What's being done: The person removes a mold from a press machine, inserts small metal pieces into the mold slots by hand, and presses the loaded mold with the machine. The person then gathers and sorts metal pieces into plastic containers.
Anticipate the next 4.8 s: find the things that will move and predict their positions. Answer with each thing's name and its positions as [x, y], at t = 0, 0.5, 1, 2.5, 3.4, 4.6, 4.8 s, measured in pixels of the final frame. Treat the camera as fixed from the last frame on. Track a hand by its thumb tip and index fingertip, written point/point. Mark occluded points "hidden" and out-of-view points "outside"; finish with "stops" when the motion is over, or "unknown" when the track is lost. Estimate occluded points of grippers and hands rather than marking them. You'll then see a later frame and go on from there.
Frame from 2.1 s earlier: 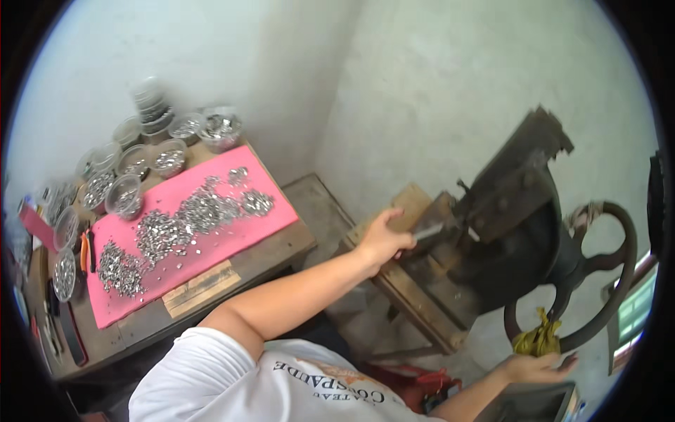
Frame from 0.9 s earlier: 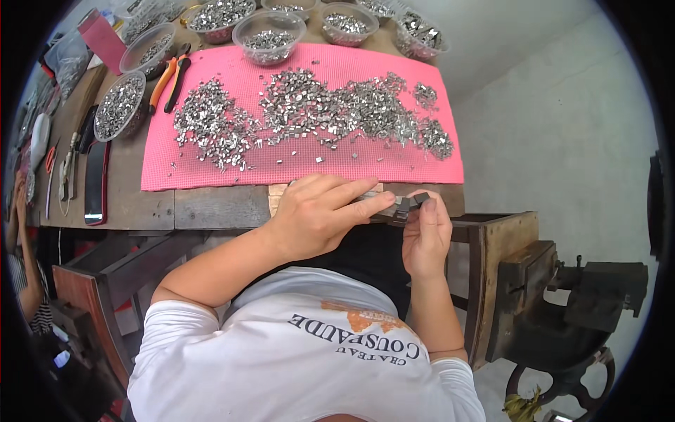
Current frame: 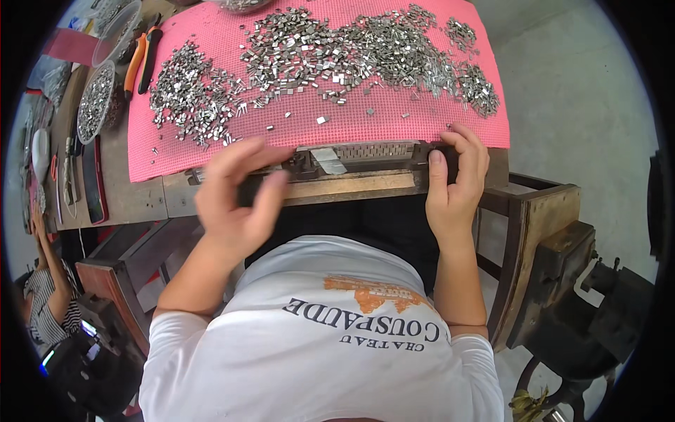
long hinged steel mold: [359, 159] [379, 161] stops
metal link watch band: [371, 152] [379, 155] [397, 129] [381, 154] stops
left hand: [277, 175]/[255, 137] [341, 156]/[380, 121] [338, 150]/[357, 103] [329, 158]/[343, 128] [364, 19]/[358, 14] [357, 115]/[352, 103] [335, 150]/[326, 141]
right hand: [439, 151]/[441, 139] [403, 162]/[406, 144] [427, 134]/[430, 124] [491, 62]/[492, 60] [473, 55]/[472, 51] [522, 97]/[518, 88] [512, 116]/[509, 108]

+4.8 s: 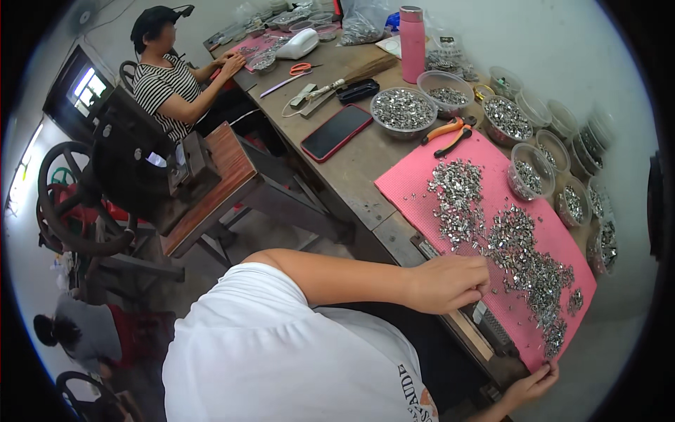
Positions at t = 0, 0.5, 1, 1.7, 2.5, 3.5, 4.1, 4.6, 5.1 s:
left hand: [475, 301]/[477, 293] [413, 315]/[414, 311] [396, 340]/[394, 341] [380, 308]/[380, 309] [416, 364]/[414, 361] [488, 290]/[493, 283] [488, 301]/[496, 297] [480, 329]/[494, 328] [483, 325]/[498, 320]
right hand: [550, 366]/[552, 360] [546, 362]/[549, 358] [539, 355]/[541, 352] [536, 338]/[538, 335] [537, 347]/[538, 343] [508, 342]/[509, 340] [496, 342]/[503, 339] [494, 345]/[503, 338] [528, 339]/[536, 333]

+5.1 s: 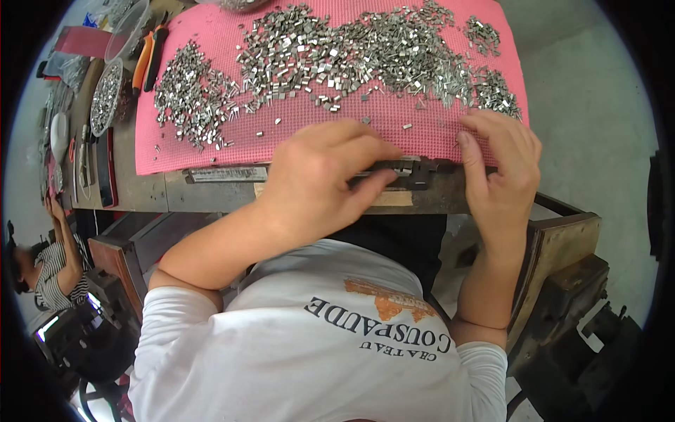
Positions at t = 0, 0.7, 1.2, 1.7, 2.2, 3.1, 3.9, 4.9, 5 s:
left hand: [374, 171]/[386, 151] [394, 17]/[381, 6] [372, 9]/[370, 4] [373, 7]/[365, 3] [375, 9]/[359, 5] [349, 154]/[350, 145] [387, 175]/[391, 159] [191, 135]/[200, 125] [189, 133]/[195, 126]
right hand: [467, 136]/[470, 121] [448, 29]/[450, 30] [444, 37]/[443, 33] [462, 35]/[461, 36] [451, 39]/[454, 42] [432, 158]/[433, 153] [417, 170]/[415, 157] [275, 136]/[260, 128] [261, 132]/[250, 126]

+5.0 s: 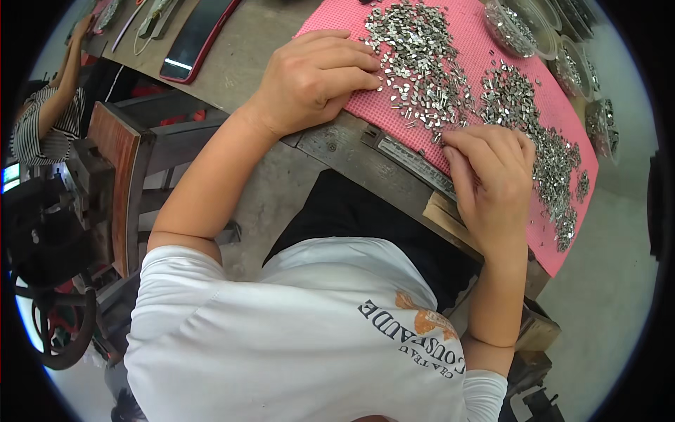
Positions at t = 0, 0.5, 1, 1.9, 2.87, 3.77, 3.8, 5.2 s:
left hand: [355, 78]/[374, 80] [345, 76]/[367, 72] [344, 70]/[364, 65] [321, 74]/[323, 59] [383, 84]/[378, 78] [347, 78]/[353, 66] [350, 78]/[355, 66] [434, 162]/[444, 154]
right hand: [452, 151]/[454, 141] [424, 117]/[429, 110] [403, 95]/[407, 91] [474, 120]/[476, 116] [489, 152]/[492, 147] [489, 164]/[492, 161] [490, 165]/[492, 162] [489, 231]/[494, 222]

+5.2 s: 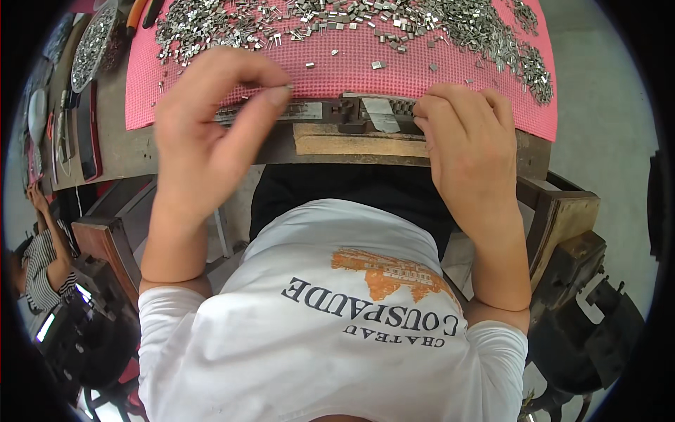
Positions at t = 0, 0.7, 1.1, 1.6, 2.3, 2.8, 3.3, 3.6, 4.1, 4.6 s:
left hand: [273, 94]/[274, 80] [381, 117]/[390, 107] [372, 115]/[387, 108] [382, 119]/[388, 111] [376, 116]/[389, 106] [379, 116]/[389, 100] [396, 121]/[405, 106] [299, 82]/[295, 53] [206, 73]/[191, 70] [197, 75]/[191, 77]
right hand: [427, 123]/[424, 110] [431, 120]/[433, 109] [419, 121]/[428, 109] [409, 130]/[416, 106] [419, 122]/[424, 111] [431, 123]/[439, 111] [447, 121]/[450, 110] [443, 117]/[443, 104] [360, 104]/[349, 87] [369, 105]/[360, 88]

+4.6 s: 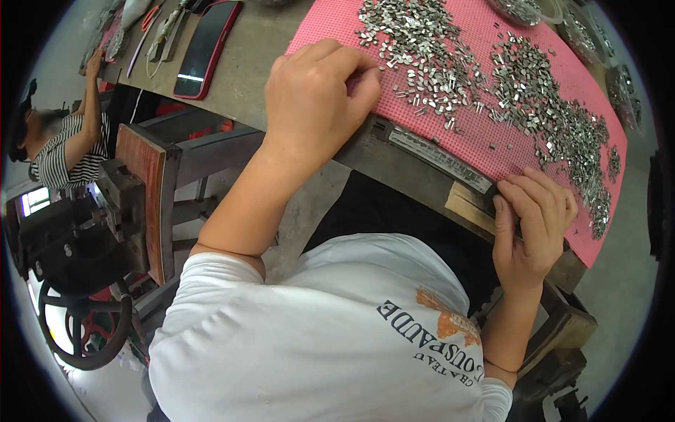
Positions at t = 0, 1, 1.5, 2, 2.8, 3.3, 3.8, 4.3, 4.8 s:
left hand: [372, 76]/[365, 74] [372, 69]/[361, 69] [368, 65]/[357, 62] [382, 91]/[383, 85] [505, 211]/[524, 212] [507, 208]/[525, 209] [506, 205]/[523, 200] [509, 204]/[529, 194] [516, 196]/[538, 168]
right hand: [499, 195]/[505, 184] [441, 128]/[445, 125] [439, 128]/[443, 125] [544, 208]/[547, 202] [524, 223]/[536, 222] [526, 227]/[538, 223] [521, 230]/[532, 228] [545, 234]/[551, 234] [522, 226]/[533, 223]

